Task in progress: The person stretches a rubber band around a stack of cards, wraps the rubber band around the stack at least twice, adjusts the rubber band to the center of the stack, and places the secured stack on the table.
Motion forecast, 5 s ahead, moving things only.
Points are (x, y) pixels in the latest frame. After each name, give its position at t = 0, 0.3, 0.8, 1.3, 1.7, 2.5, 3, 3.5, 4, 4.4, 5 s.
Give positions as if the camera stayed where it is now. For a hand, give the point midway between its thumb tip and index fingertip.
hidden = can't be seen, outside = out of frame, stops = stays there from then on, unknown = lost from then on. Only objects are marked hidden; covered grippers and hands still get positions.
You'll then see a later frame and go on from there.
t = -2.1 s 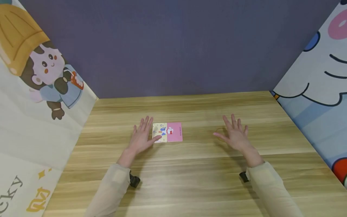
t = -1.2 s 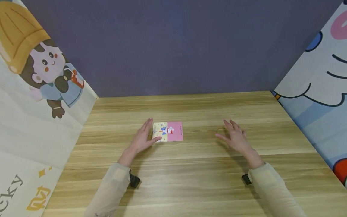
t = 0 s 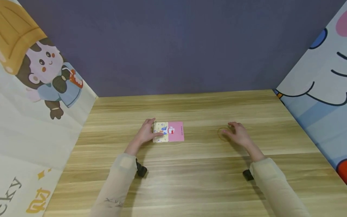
right hand: (229, 127) (230, 128) (229, 128) (229, 129) (230, 129) (231, 131) (232, 131) (232, 131) (233, 132) (233, 133) (233, 135)

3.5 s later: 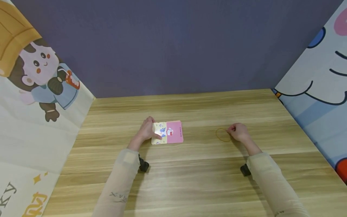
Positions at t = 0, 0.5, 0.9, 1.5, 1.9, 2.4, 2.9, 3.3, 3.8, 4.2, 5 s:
yellow rubber band: (223, 135) (223, 136) (223, 137) (223, 138) (222, 140) (222, 140) (223, 140) (223, 141) (224, 142) (225, 142) (224, 138)

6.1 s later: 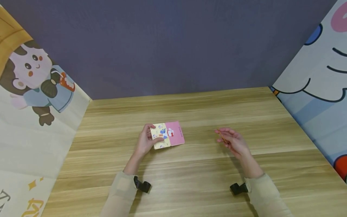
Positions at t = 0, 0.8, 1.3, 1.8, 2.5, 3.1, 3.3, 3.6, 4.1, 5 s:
stack of pink and yellow cards: (168, 134) (170, 133) (175, 130) (178, 126) (184, 127) (186, 135) (186, 138) (189, 143) (191, 149) (195, 151)
yellow rubber band: (222, 137) (223, 135) (214, 131) (205, 129) (204, 129) (203, 137) (204, 140) (206, 142) (209, 148) (211, 145)
left hand: (160, 134) (158, 130) (163, 129) (166, 125) (172, 126) (175, 132) (176, 133) (178, 135) (181, 140) (188, 145)
right hand: (222, 133) (222, 132) (212, 128) (205, 126) (202, 126) (202, 127) (201, 127) (202, 125) (201, 125) (210, 124)

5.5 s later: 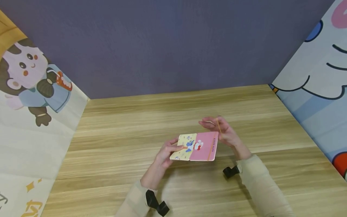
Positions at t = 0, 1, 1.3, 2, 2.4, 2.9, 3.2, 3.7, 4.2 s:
stack of pink and yellow cards: (195, 147) (185, 133) (181, 126) (186, 134) (191, 147) (192, 155) stops
yellow rubber band: (217, 133) (219, 126) (215, 128) (207, 132) (205, 141) (209, 147) (210, 149) (209, 155) (208, 155)
left hand: (185, 144) (171, 132) (167, 129) (175, 133) (181, 142) (182, 147) stops
right hand: (218, 130) (214, 133) (211, 129) (204, 131) (208, 126) (215, 117) (210, 126) (206, 131) (208, 134)

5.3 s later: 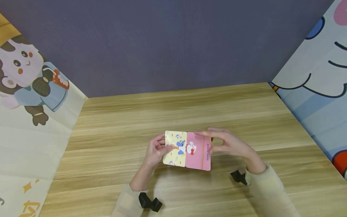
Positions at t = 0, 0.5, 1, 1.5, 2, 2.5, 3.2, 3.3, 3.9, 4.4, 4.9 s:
stack of pink and yellow cards: (187, 150) (185, 144) (185, 141) (186, 139) (183, 135) (180, 131) (183, 129) (183, 129) (183, 129) (182, 129) (179, 127)
yellow rubber band: (203, 151) (205, 144) (203, 141) (203, 139) (201, 135) (197, 130) (199, 128) (199, 128) (200, 128) (196, 128) (194, 125)
left hand: (174, 142) (171, 139) (169, 133) (173, 132) (176, 132) (170, 129) (173, 127) (173, 127) (174, 128) (172, 127) (169, 126)
right hand: (204, 146) (202, 151) (202, 148) (202, 146) (202, 142) (199, 141) (196, 139) (197, 138) (197, 138) (203, 132) (208, 135)

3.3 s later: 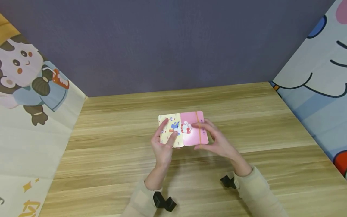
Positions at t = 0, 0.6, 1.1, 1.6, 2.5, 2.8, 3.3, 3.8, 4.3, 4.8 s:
right hand: (196, 138) (196, 138) (203, 132) (208, 135) (204, 135) (202, 136) (201, 136) (198, 138) (196, 140) (195, 140)

